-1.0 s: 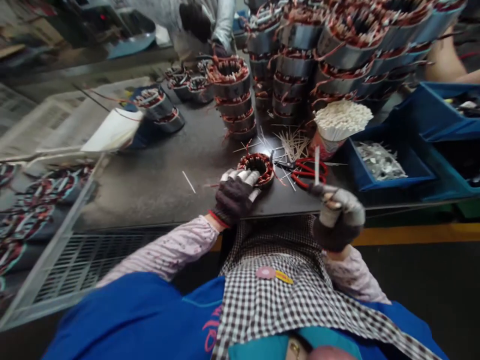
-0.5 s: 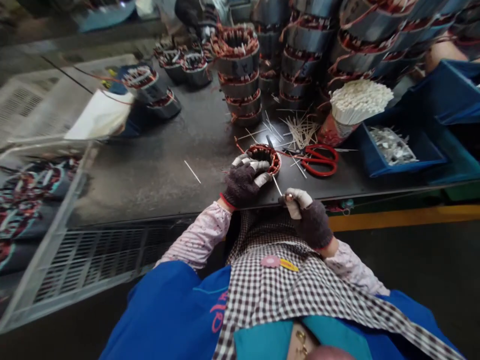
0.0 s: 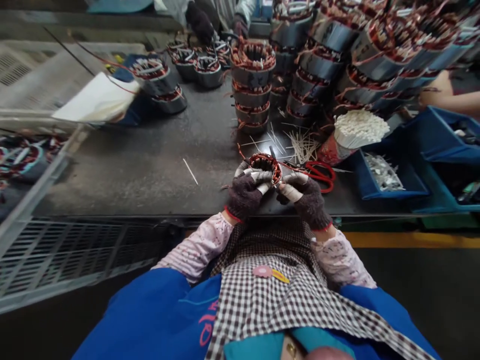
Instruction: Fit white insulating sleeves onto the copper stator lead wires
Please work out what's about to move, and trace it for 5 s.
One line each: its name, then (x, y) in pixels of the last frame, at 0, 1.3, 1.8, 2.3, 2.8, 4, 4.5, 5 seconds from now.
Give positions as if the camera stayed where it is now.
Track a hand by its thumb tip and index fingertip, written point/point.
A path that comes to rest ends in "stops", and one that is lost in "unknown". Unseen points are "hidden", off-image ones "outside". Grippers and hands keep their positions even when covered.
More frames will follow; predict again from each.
thin white sleeve: (277, 187) (271, 187) (275, 168) (289, 165) hidden hidden hidden hidden
thin white sleeve: hidden hidden hidden hidden (362, 151) (277, 194) (275, 190) (274, 188)
left hand: (269, 182)/(270, 179) (272, 190)/(273, 179) (278, 195)/(281, 189) (248, 182)/(257, 183) (261, 187)/(263, 192) (266, 184)/(265, 181) (268, 187)/(272, 186) (269, 187)/(272, 186)
right hand: (274, 186)/(276, 188) (280, 176)/(277, 187) (274, 156)/(271, 171) (270, 176)/(272, 165) (360, 148)/(366, 153) (276, 197)/(275, 196) (276, 187)/(275, 188) (273, 189)/(272, 191)

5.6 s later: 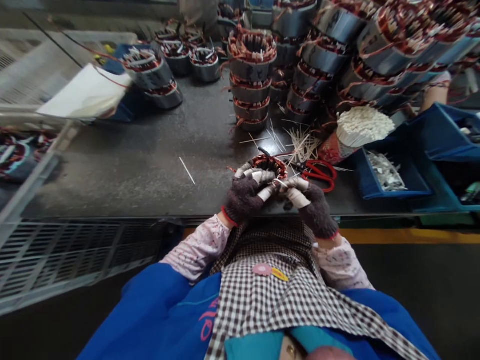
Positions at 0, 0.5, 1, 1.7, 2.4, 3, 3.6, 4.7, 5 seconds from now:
thin white sleeve: (280, 182) (272, 175) hidden hidden hidden hidden hidden hidden hidden
thin white sleeve: hidden hidden hidden (346, 179) (279, 209) (287, 224) (295, 218) (304, 176) (304, 176)
left hand: (269, 188)/(271, 182) (272, 195)/(271, 192) (274, 184)/(274, 182) (259, 176)/(268, 173) (259, 185)/(265, 169) (262, 188)/(266, 176) (259, 187)/(267, 178) (259, 192)/(273, 164) (256, 186)/(268, 169)
right hand: (277, 191)/(275, 199) (263, 174)/(264, 187) (365, 145)/(370, 145) (370, 178)/(367, 174) (285, 225)/(277, 219) (274, 211)/(266, 203) (277, 208)/(270, 204) (338, 169)/(338, 160) (478, 145)/outside

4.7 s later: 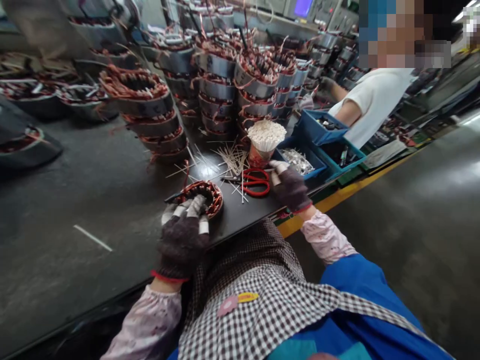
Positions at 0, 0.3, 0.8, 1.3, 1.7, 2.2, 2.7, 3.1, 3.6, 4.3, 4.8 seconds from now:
yellow-handled screwdriver: hidden hidden hidden (341, 135) (265, 226) (244, 233) (231, 233) (227, 237) (286, 194) (335, 158) (335, 158)
left hand: (206, 221)/(204, 189) (201, 216)/(206, 195) (200, 215)/(207, 194) (206, 211)/(207, 192) (210, 209)/(207, 190) (212, 209)/(212, 195) (209, 209)/(207, 193) (216, 213)/(211, 201) (213, 211)/(216, 207) (210, 212)/(216, 207) (214, 209)/(215, 207)
right hand: (270, 170)/(267, 163) (335, 129)/(336, 124) (307, 121)/(309, 129) (312, 146)/(317, 152) (262, 231)/(256, 215) (247, 244)/(231, 228) (233, 231)/(229, 224) (227, 232)/(224, 223) (336, 149)/(334, 145) (272, 143)/(274, 145) (275, 179)/(275, 171)

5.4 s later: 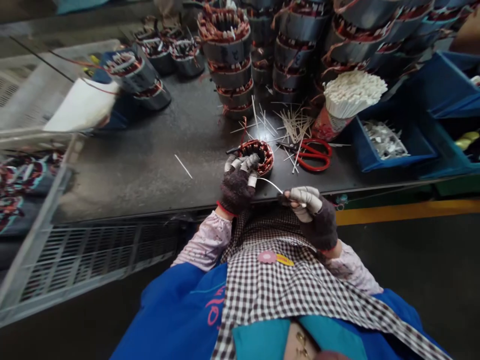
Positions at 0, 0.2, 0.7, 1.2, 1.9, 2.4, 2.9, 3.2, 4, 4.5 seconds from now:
thin white sleeve: (271, 184) (273, 187) (270, 188) (261, 164) (262, 167) (267, 176) (266, 176) (249, 157) stops
left hand: (254, 171)/(256, 159) (252, 173)/(255, 157) (251, 173)/(255, 160) (255, 175)/(258, 157) (259, 174)/(261, 167) (261, 174)/(265, 168) (259, 176)/(263, 173) stops
right hand: (290, 202)/(281, 195) (284, 212)/(274, 204) (277, 209)/(268, 202) (264, 175)/(266, 173) (257, 172)/(260, 174) (261, 178)/(262, 184) (261, 166)/(267, 175) (247, 148)/(248, 160) (398, 105)/(390, 113) (376, 125)/(376, 116)

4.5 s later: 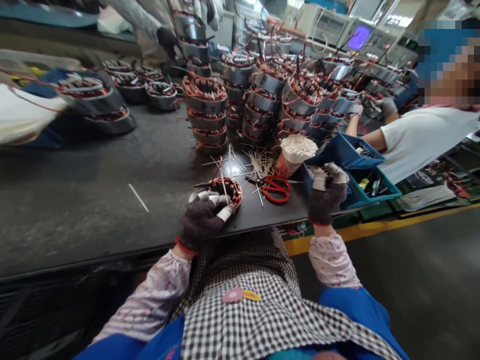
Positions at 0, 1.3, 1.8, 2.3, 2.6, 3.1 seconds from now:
copper-wound stator: (224, 195) (226, 196) (226, 196) (224, 200) (219, 200) (183, 161)
red-handled scissors: (270, 187) (268, 202) (269, 205) (276, 209) (281, 195) (281, 192)
left hand: (231, 205)/(231, 204) (222, 212)/(222, 194) (224, 214)/(217, 190) (225, 214)/(222, 191) (222, 217)/(225, 203) (200, 169)/(198, 158)
right hand: (316, 170)/(316, 164) (260, 206)/(264, 203) (265, 210)/(268, 201) (270, 209)/(273, 201) (280, 192)/(284, 186) (280, 191)/(280, 188)

